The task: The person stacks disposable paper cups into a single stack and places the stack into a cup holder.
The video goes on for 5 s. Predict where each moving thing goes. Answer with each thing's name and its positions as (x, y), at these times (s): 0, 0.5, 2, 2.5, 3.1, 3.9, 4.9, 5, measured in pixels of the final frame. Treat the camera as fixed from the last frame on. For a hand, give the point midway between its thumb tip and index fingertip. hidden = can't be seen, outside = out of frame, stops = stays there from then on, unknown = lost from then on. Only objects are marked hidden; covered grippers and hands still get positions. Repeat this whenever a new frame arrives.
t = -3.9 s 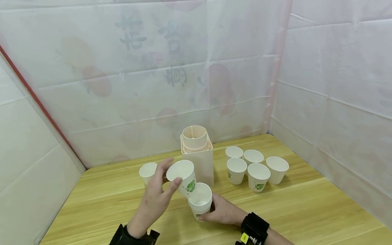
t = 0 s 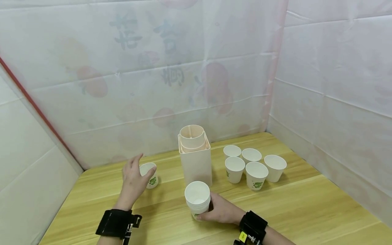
white paper cup with green logo: (149, 175) (150, 175) (154, 167) (170, 169) (190, 183) (198, 193) stops
left hand: (148, 162) (148, 169) (149, 161) (166, 164) (187, 177) (199, 189) (203, 199) (203, 199)

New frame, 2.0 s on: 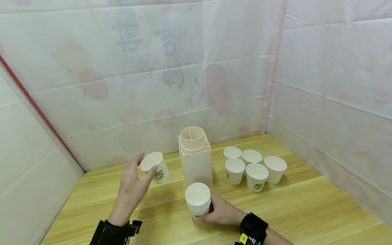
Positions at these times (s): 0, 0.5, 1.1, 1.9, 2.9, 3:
white paper cup with green logo: (155, 168) (171, 171) (191, 184) (198, 194) stops
left hand: (150, 162) (166, 165) (188, 179) (200, 191) (204, 201) (204, 201)
right hand: (197, 210) (198, 210) (198, 210) (198, 209) (207, 208) (211, 201)

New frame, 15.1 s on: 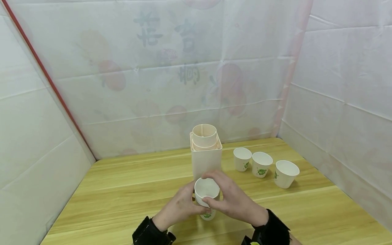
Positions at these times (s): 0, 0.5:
right hand: (205, 192) (217, 177)

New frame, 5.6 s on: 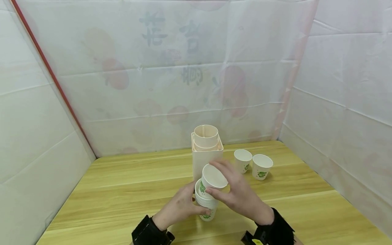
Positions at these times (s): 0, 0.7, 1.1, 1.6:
white paper cup with green logo: (213, 182) (208, 189) stops
right hand: (211, 179) (204, 188) (204, 190) (225, 166)

